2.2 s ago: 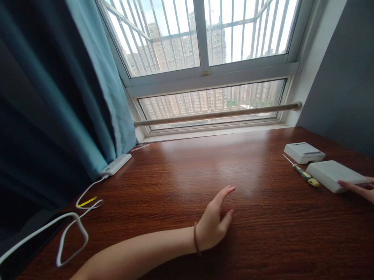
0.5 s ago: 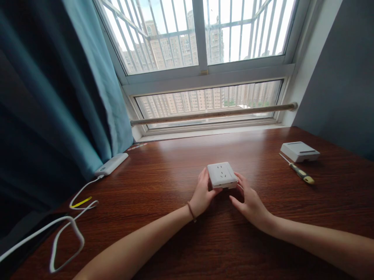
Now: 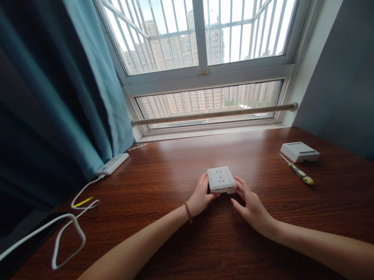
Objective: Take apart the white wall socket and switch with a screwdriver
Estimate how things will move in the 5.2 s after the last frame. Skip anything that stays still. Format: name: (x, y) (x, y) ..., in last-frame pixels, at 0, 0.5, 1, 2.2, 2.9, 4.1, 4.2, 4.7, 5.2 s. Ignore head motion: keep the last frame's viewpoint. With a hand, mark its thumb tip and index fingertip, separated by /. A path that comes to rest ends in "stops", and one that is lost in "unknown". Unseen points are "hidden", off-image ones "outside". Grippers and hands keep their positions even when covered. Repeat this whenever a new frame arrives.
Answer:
white square cover frame: (221, 178) (219, 178) (219, 176) (220, 178) (220, 176) (243, 159) stops
left hand: (220, 194)/(219, 174) (220, 196)/(207, 166) (218, 195)/(207, 165) (218, 197)/(210, 169) (219, 192)/(212, 168) unknown
right hand: (233, 199)/(233, 177) (229, 200)/(232, 168) (226, 192)/(225, 161) (227, 192)/(226, 165) (227, 192)/(227, 163) (250, 168)/(248, 148) stops

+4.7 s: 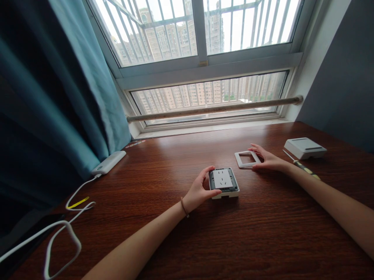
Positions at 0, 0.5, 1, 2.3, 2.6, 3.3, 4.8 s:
yellow and black screwdriver: (304, 168) (304, 168) (304, 168) hidden (291, 162) (233, 227) (191, 153)
left hand: (221, 194)/(215, 168) (221, 193)/(216, 169) (221, 193)/(216, 169) (220, 189)/(216, 169) (218, 186)/(216, 168) (227, 221)/(246, 219) (192, 150)/(193, 148)

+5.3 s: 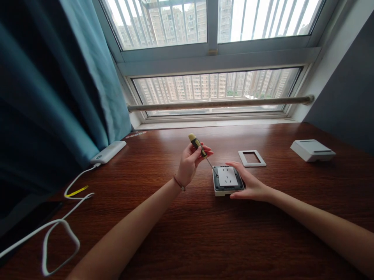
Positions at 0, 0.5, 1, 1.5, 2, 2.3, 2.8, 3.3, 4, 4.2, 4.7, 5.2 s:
yellow and black screwdriver: (200, 150) (205, 149) (205, 150) (207, 150) (209, 152) (212, 155) (209, 150) (211, 151) (209, 150) (208, 149) (206, 153) (207, 149)
left hand: (202, 147)/(203, 145) (209, 152)/(209, 148) (211, 153)/(211, 149) (213, 155)/(212, 150) (217, 158)/(211, 153) (221, 163)/(218, 154) (215, 159)/(219, 147) (220, 163)/(214, 156) (215, 156)/(219, 151) (215, 157)/(219, 152) (219, 161)/(214, 155) (213, 156)/(216, 146)

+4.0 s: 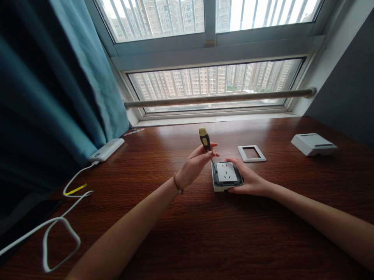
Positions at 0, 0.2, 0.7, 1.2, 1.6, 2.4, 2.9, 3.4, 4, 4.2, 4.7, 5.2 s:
yellow and black screwdriver: (207, 145) (207, 145) (205, 148) (205, 145) (206, 150) (204, 147) (199, 150) (203, 149) (201, 149) (200, 148) (206, 146) (201, 146)
left hand: (213, 152)/(218, 146) (213, 152)/(217, 148) (218, 157)/(213, 151) (211, 152)/(215, 142) (220, 159)/(215, 147) (214, 159)/(215, 141) (217, 159)/(213, 153) (213, 159)/(213, 139) (218, 156)/(213, 155) (215, 155)/(213, 146) (216, 158)/(216, 148) (214, 152)/(212, 144)

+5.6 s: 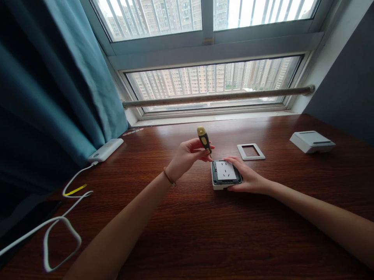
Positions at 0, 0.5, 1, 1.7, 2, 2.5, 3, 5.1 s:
yellow and black screwdriver: (206, 145) (198, 144) (196, 146) (200, 145) (195, 146) (198, 144) (198, 143) (200, 146)
left hand: (211, 152)/(212, 145) (210, 150)/(208, 137) (212, 154)/(210, 145) (212, 154)/(209, 145) (212, 152)/(210, 142) (209, 152)/(207, 145) (204, 149)/(204, 137) (213, 154)/(210, 152)

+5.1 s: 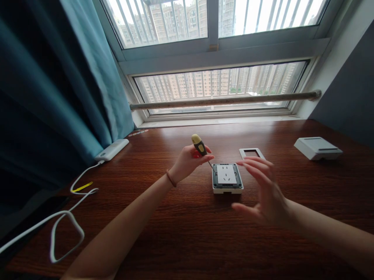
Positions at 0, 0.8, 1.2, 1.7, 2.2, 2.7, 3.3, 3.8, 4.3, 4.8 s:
left hand: (214, 157)/(211, 155) (213, 160)/(211, 151) (213, 157)/(212, 148) (216, 161)/(208, 157) (217, 159)/(215, 150) (216, 160)/(209, 150) (214, 158)/(213, 152) (214, 155)/(208, 149) (214, 156)/(207, 153) (214, 154)/(206, 150)
right hand: (233, 200)/(231, 166) (229, 191)/(228, 160) (228, 191)/(228, 161) unknown

